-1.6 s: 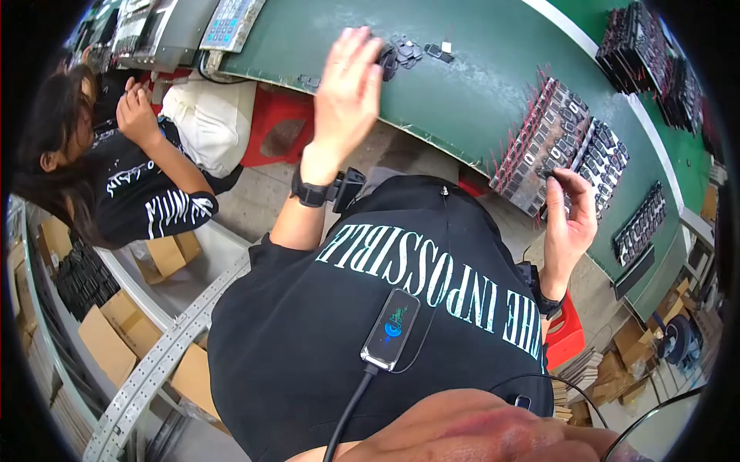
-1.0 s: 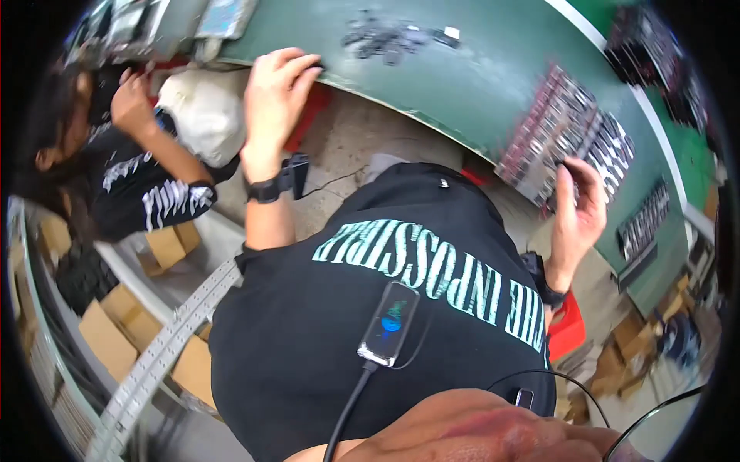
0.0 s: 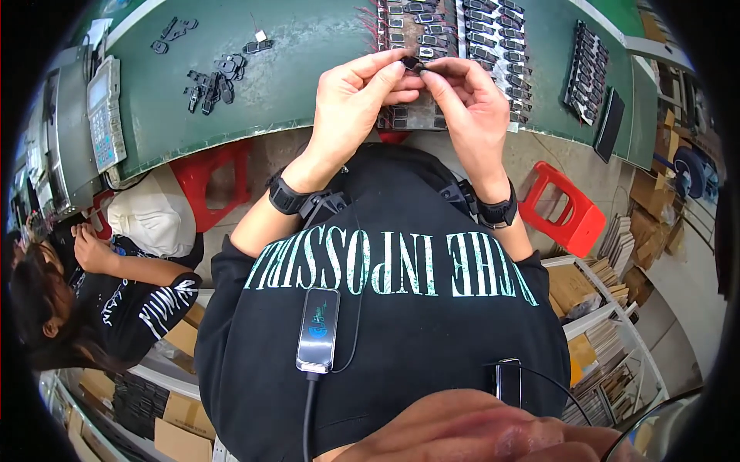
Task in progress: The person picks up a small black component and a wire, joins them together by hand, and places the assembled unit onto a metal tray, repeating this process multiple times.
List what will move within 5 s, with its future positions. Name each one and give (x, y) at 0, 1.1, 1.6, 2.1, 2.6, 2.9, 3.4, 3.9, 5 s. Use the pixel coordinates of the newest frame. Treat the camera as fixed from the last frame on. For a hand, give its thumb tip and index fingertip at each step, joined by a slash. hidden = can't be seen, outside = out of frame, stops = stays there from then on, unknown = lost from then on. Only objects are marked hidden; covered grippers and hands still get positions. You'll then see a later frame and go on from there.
black plastic housing: (408, 62) (407, 71) (412, 71) (412, 73) (409, 70) (413, 69) (415, 67) (412, 68) (307, 54)
small wired speaker: (417, 67) (413, 71) (417, 72) (417, 74) (414, 71) (418, 69) (420, 67) (417, 67) (316, 54)
left hand: (399, 66)/(408, 53) (397, 72)/(407, 64) (402, 71)/(411, 64) (404, 73)/(410, 67) (400, 70)/(407, 64) (403, 69)/(409, 63) (402, 68)/(411, 61) (405, 76)/(408, 71) (296, 59)/(293, 55)
right hand: (430, 81)/(432, 64) (426, 80)/(424, 70) (429, 76)/(428, 64) (427, 77)/(426, 67) (423, 78)/(428, 70) (426, 72)/(430, 61) (431, 68)/(429, 60) (428, 72)/(429, 58) (443, 24)/(426, 5)

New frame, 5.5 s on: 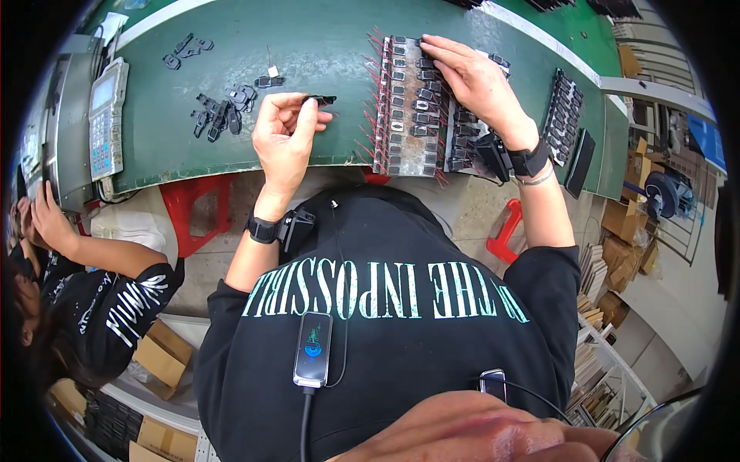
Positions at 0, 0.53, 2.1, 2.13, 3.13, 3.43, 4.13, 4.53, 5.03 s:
black plastic housing: (320, 100) (319, 96) (399, 39) stops
black plastic housing: (269, 82) (269, 82) (269, 82) (269, 82) (272, 87) (299, 99) (373, 117) (378, 128) (367, 128)
small wired speaker: (327, 100) (326, 97) (402, 39) (399, 39) hidden hidden hidden hidden hidden
small wired speaker: (399, 40) (397, 39) (460, 134) (461, 137) (432, 144) (379, 129) (380, 118) (381, 133) (372, 128)
left hand: (312, 104)/(305, 100) (309, 99)/(303, 85) (387, 35)/(382, 30) (385, 35)/(380, 30) (265, 95)/(258, 83) (293, 105)/(290, 93) (366, 127)/(370, 106) (367, 133)/(373, 114) (354, 131)/(359, 122)
right hand: (439, 63)/(425, 46) (404, 38)/(395, 28) unknown

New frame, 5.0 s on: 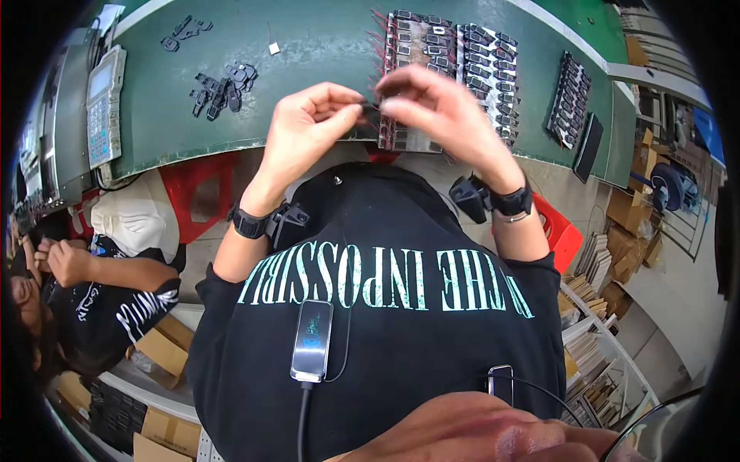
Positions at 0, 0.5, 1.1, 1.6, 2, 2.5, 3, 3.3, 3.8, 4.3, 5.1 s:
black plastic housing: (370, 106) (342, 75) (390, 24) (389, 17) (400, 23) stops
black plastic housing: hidden hidden hidden hidden hidden hidden (289, 68) (288, 70) (386, 89) (384, 95) (390, 106)
small wired speaker: (376, 106) (349, 73) (397, 24) hidden hidden hidden hidden hidden hidden hidden hidden
small wired speaker: hidden (409, 23) (479, 10) (478, 87) (461, 95) (440, 102) (430, 96) (427, 92) (392, 91) (389, 95) (393, 107)
left hand: (357, 109)/(362, 100) (327, 81)/(330, 70) (379, 27)/(377, 22) (375, 16)/(369, 9) (238, 73)/(230, 67) (273, 85)/(263, 73) (295, 91)/(294, 73) (282, 78)/(283, 66) (370, 93)/(374, 75) (371, 99)/(381, 84) (378, 104)/(390, 96)
right hand: (397, 96)/(392, 85) (418, 26)/(412, 13) (480, 30)/(480, 19) (483, 95)/(481, 80) (470, 103)/(468, 89) (448, 110)/(447, 95) (442, 101)/(437, 90) (439, 98)/(433, 88) (403, 99)/(403, 84) (401, 103)/(401, 90) (399, 107)/(397, 85)

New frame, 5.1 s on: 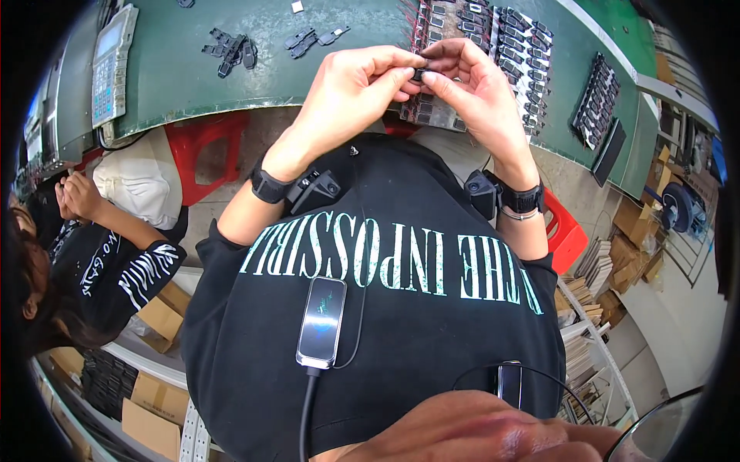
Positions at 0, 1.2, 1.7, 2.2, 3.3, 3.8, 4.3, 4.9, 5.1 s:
black plastic housing: (417, 75) (423, 4) (413, 9) (382, 8) (435, 6) stops
black plastic housing: (333, 36) hidden hidden hidden (335, 34) (339, 36) (342, 39) (344, 46) (394, 51)
small wired speaker: hidden hidden hidden (429, 7) (477, 61) (446, 68) (441, 73) (433, 67) (419, 61)
left hand: (406, 71)/(419, 65) (420, 11)/(424, 1) (414, 11)/(416, 3) (380, 13)/(379, 4) (325, 43)/(321, 32) (333, 46)/(332, 33) (336, 46)/(337, 35) (344, 57)/(341, 40) (379, 62)/(380, 38)
right hand: (428, 77)/(427, 54) (465, 13)/(471, 5) (454, 10)/(458, 3) (439, 7)/outside (481, 67)/(463, 48) (455, 76)/(448, 54) (454, 77)/(446, 63) (446, 68)/(437, 55) (438, 62)/(429, 49)

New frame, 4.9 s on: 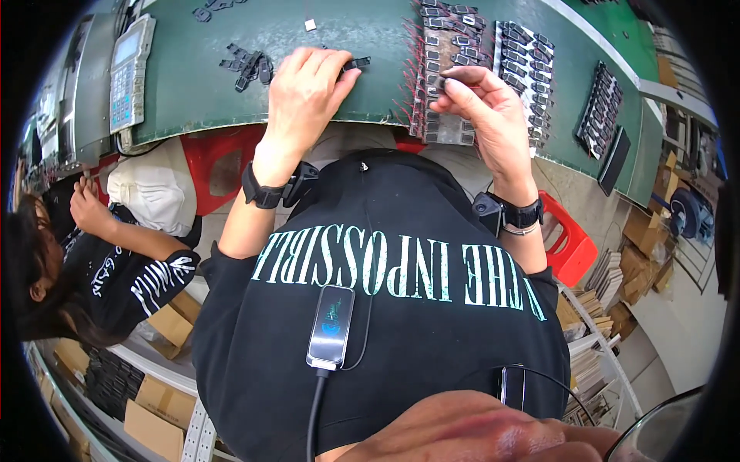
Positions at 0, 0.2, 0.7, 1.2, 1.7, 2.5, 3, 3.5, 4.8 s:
black plastic housing: (357, 64) (404, 69) (417, 74) (421, 82) (424, 87) (412, 68) (407, 42) (439, 39) hidden
small wired speaker: (442, 84) (428, 78) (442, 76) (428, 84) (428, 88) (419, 66) (414, 39) (444, 39) hidden
small wired speaker: hidden hidden hidden hidden hidden hidden (457, 56) (519, 90) (498, 96)
left hand: (358, 74)/(355, 58) (391, 80)/(392, 56) (407, 86)/(411, 61) (414, 93)/(417, 69) (418, 95)/(421, 75) (395, 72)/(398, 63) (392, 45)/(392, 35) (425, 39)/(415, 27) (465, 51)/(464, 31)
right hand: (454, 85)/(446, 73) (446, 80)/(438, 67) (459, 80)/(450, 66) (439, 85)/(434, 74) (441, 86)/(438, 72) (464, 59)/(462, 47) (462, 61)/(457, 47) (524, 97)/(523, 78) (503, 107)/(499, 88)

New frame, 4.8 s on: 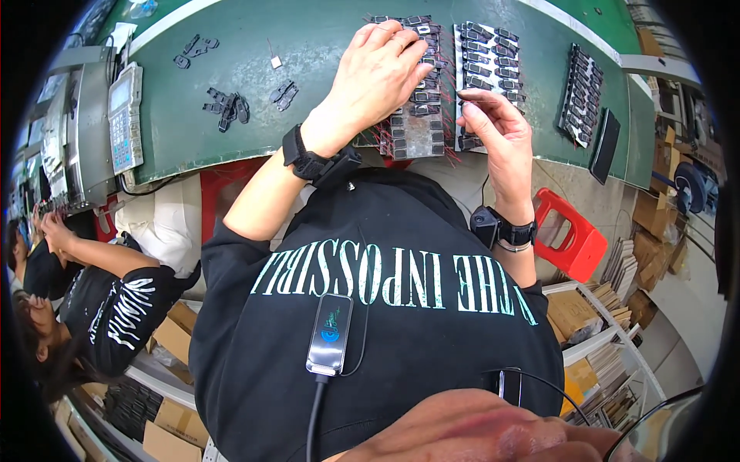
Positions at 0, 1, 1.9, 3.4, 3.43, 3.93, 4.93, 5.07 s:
black plastic housing: hidden hidden (290, 60) (411, 127) (411, 129) (421, 184) (418, 187) (417, 180)
small wired speaker: (462, 100) (464, 83) (444, 92) (422, 133) (425, 136) (445, 166) (426, 185) (422, 179)
left hand: (425, 63)/(420, 43) (272, 98)/(268, 90) (287, 67)/(285, 61) (398, 130)/(404, 120) (397, 132)/(403, 122) (406, 187)/(413, 175) (399, 192)/(408, 188) (400, 186)/(407, 177)
right hand: (469, 111)/(463, 93) (471, 92)/(466, 73) (454, 97)/(446, 84) (433, 134)/(422, 123) (433, 137)/(422, 125) (455, 169)/(441, 154) (435, 181)/(418, 174) (433, 174)/(418, 171)

